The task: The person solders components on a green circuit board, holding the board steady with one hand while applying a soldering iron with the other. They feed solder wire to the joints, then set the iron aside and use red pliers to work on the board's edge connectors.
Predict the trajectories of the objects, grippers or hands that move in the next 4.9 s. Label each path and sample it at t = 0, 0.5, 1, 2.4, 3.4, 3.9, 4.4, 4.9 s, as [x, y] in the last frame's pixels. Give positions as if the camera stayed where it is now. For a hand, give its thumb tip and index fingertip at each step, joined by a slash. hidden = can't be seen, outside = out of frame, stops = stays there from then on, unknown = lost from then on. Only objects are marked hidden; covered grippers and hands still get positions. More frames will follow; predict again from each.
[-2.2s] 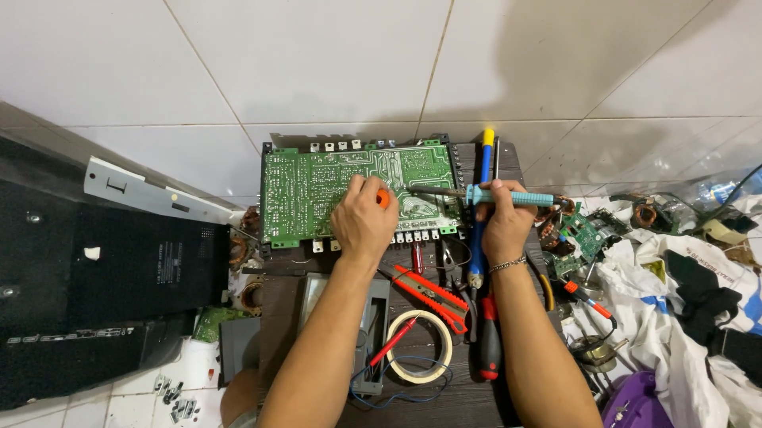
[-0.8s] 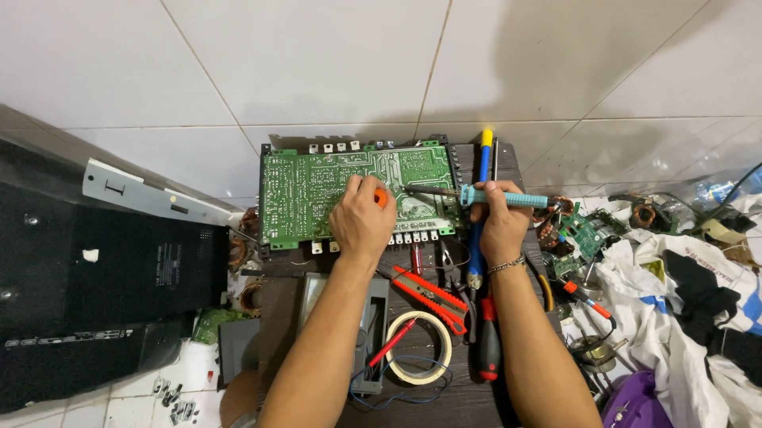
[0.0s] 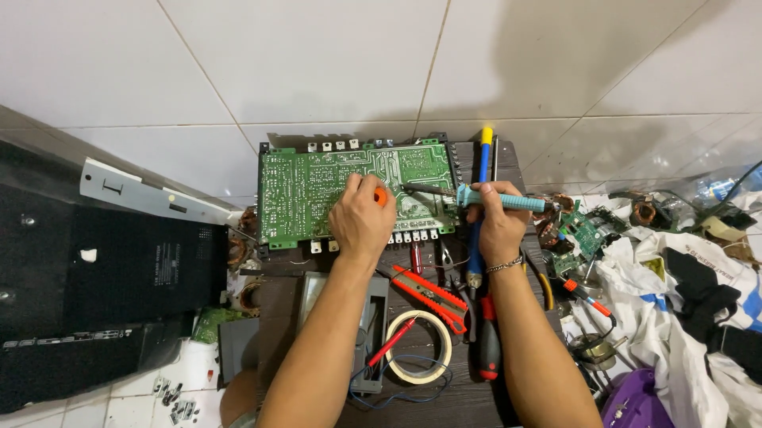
right hand: [486, 185]/[474, 188] [492, 184]/[479, 187] [489, 184]/[477, 187] [491, 183]/[478, 186] [489, 183]/[477, 187] [495, 183]/[482, 186] [495, 183]/[482, 186] [503, 181]/[485, 183]

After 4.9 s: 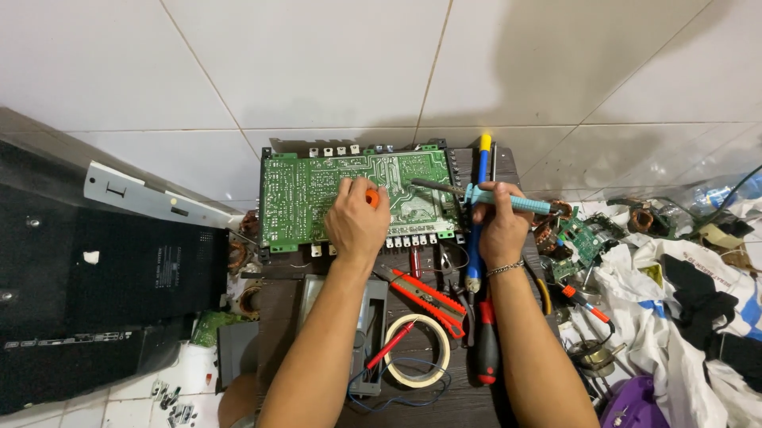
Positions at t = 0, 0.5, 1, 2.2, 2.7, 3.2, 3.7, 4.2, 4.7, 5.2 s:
soldering iron with light blue handle: [482, 195] [481, 192] [476, 188] [442, 193] [460, 193] [462, 193] [456, 196] stops
orange solder wire spool: [371, 197] [371, 196] [362, 204] [402, 230] [388, 197] [222, 269] [225, 279] [234, 275] [235, 276] [215, 277]
left hand: [378, 191]/[374, 195] [377, 190]/[372, 194] [376, 197]/[369, 198] [415, 230]/[409, 222] [404, 194]/[393, 188] [230, 253]/[220, 257] [229, 257]/[221, 261] [236, 255]/[230, 261] [237, 255]/[231, 262] [219, 252]/[210, 262]
right hand: [502, 186]/[484, 187] [505, 183]/[485, 183] [497, 180]/[479, 178] [436, 206]/[436, 184] [472, 197]/[462, 180] [483, 189]/[464, 184] [485, 187]/[459, 185] [488, 184]/[462, 184] [500, 188]/[465, 190] [483, 188]/[460, 187]

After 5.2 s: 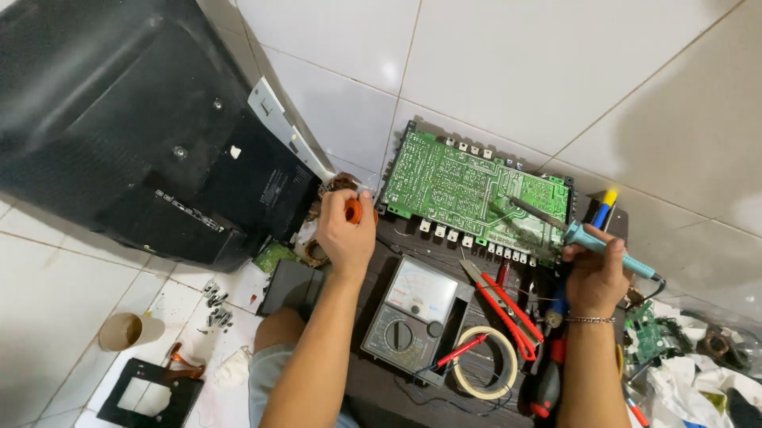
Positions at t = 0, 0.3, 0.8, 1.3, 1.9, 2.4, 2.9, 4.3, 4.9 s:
soldering iron with light blue handle: [583, 238] [579, 235] [573, 234] [532, 188] [484, 174] [475, 178] stops
orange solder wire spool: [354, 210] [361, 173] [375, 167] [377, 163] [382, 165] stops
left hand: [365, 192]/[357, 196] [372, 163]/[364, 167] [386, 158]/[381, 160] [387, 154]/[383, 156] [391, 157]/[389, 159] stops
right hand: [622, 240]/[592, 230] [607, 238]/[586, 229] [612, 236]/[584, 230] [553, 197]/[541, 183] [499, 174]/[486, 163] [489, 179]/[477, 168] stops

